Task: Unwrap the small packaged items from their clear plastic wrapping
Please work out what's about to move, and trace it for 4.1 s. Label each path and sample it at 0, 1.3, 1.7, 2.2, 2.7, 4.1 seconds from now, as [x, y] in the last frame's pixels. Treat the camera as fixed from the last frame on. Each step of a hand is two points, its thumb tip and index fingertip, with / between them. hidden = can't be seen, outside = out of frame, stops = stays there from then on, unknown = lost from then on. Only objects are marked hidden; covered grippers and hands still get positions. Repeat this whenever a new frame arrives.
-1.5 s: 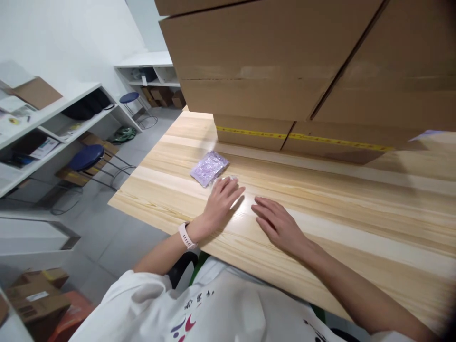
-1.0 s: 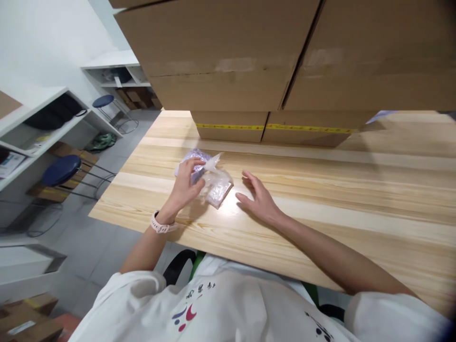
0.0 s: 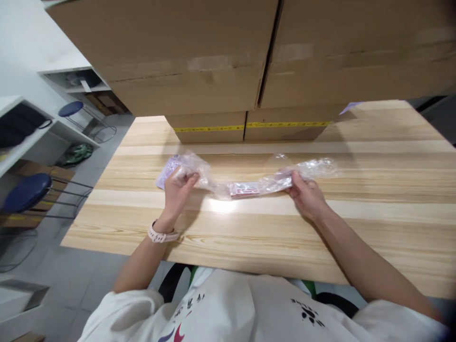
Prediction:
small red and white box: [244, 190] [256, 200] [259, 201] [268, 201] [272, 214] [261, 214]
clear plastic wrap sheet: [246, 188] [248, 200] [250, 200] [252, 198] stops
left hand: [200, 176]/[195, 180] [247, 208]/[246, 208] [251, 201]/[248, 198] [262, 204]/[262, 199] [263, 214]/[271, 213] [247, 204]/[244, 210]
right hand: [292, 172]/[284, 174] [271, 209]/[266, 206] [272, 197]/[271, 197] [275, 187]/[268, 190] [273, 189]/[262, 189] [286, 203]/[287, 208]

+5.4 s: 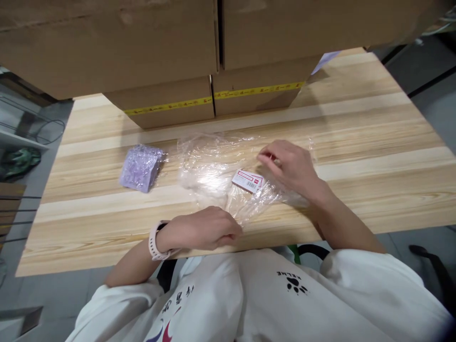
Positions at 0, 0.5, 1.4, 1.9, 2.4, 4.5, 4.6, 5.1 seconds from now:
small red and white box: [247, 181] [245, 180] [254, 172] [264, 161] [265, 163] hidden hidden [313, 70]
clear plastic wrap sheet: [239, 177] [237, 172] [245, 186] [247, 187] [244, 181] [336, 76] stops
purple packets: [141, 167] [141, 167] [141, 167] [141, 167] [141, 167] [161, 159] [180, 168] [205, 190]
clear plastic wrap sheet: [141, 167] [141, 167] [141, 167] [141, 167] [141, 167] [162, 159] [182, 168] [206, 183]
left hand: [236, 238]/[226, 246] [226, 220]/[219, 217] [229, 232]/[232, 245] [240, 187]/[245, 172] [240, 148]/[249, 155] [172, 167]/[155, 150] [181, 161]/[188, 153] [201, 173]/[218, 171]
right hand: [257, 159]/[257, 160] [247, 188]/[241, 177] [250, 177]/[245, 166] [260, 166]/[255, 158] [265, 178]/[258, 155] [282, 136]/[283, 125] [264, 153]/[263, 141] [219, 172]/[215, 174]

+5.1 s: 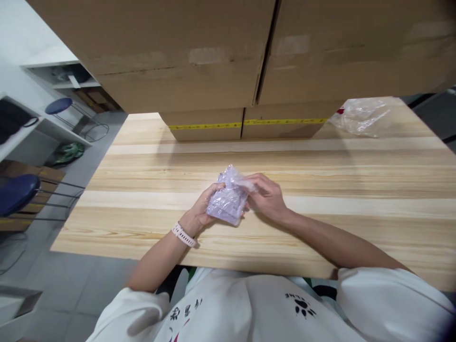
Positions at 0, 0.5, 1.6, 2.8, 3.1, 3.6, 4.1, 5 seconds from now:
purple packets: [228, 200] [225, 187] [232, 186] [238, 190] [242, 191] [241, 199] [220, 221] [225, 226]
clear plastic wrap sheet: [230, 195] [242, 181] [241, 183] [260, 195] [264, 198] [265, 200] [249, 209] [252, 218]
left hand: [227, 185]/[240, 185] [218, 179]/[225, 177] [190, 188]/[184, 187] [230, 203]/[248, 196] [245, 209]/[253, 194] [247, 197]/[259, 184] [221, 234]/[228, 239] [223, 226]/[226, 223]
right hand: [243, 186]/[239, 187] [270, 159]/[267, 165] [282, 171]/[281, 171] [286, 158]/[289, 166] [265, 168]/[258, 169] [257, 175]/[246, 174] [254, 176]/[246, 171] [237, 205]/[225, 199]

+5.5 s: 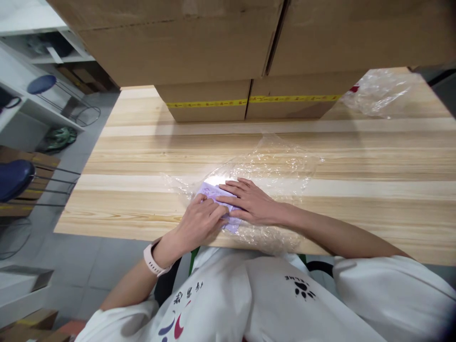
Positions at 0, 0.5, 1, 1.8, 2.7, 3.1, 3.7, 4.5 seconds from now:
purple packets: [219, 206] [217, 208] [217, 208] [217, 208] [217, 208] [217, 208] [220, 209] [228, 210]
clear plastic wrap sheet: [255, 198] [251, 201] [248, 190] [239, 194] [245, 198] [252, 210] [244, 205] [244, 205]
left hand: [226, 213]/[222, 217] [172, 249]/[169, 251] [204, 174]/[205, 174] [176, 200]/[166, 190] [229, 232]/[235, 203] [228, 228]/[236, 204] [206, 218]/[213, 198] [196, 175]/[196, 161]

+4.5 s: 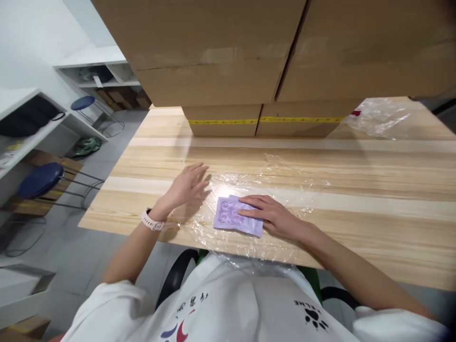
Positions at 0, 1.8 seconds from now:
clear plastic wrap sheet: [253, 214] [252, 203]
left hand: [210, 181]/[210, 168] [237, 164]/[249, 170]

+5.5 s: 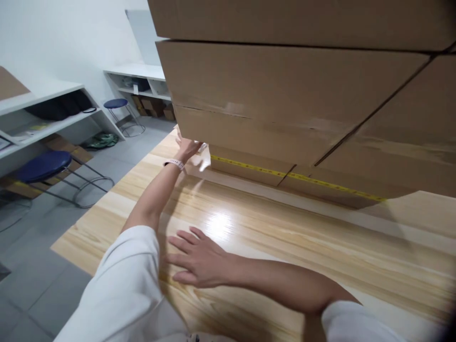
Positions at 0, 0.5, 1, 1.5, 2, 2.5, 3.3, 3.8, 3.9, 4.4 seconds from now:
plastic-wrapped red and white box: hidden hidden [202, 161] [213, 209] [206, 213] [254, 254] [270, 265] [269, 265] [269, 267] [273, 270]
plastic-wrapped grey metal item: hidden hidden hidden [177, 210] [185, 207] [220, 192] [225, 198] stops
right hand: [174, 283]/[175, 262] [163, 272]/[167, 257] [158, 268]/[154, 253] [164, 276]/[169, 275] [201, 221]/[203, 200] [251, 264]/[254, 243] [295, 261]/[290, 262] [305, 259]/[311, 245] [286, 270]/[295, 254] [275, 274]/[271, 251]

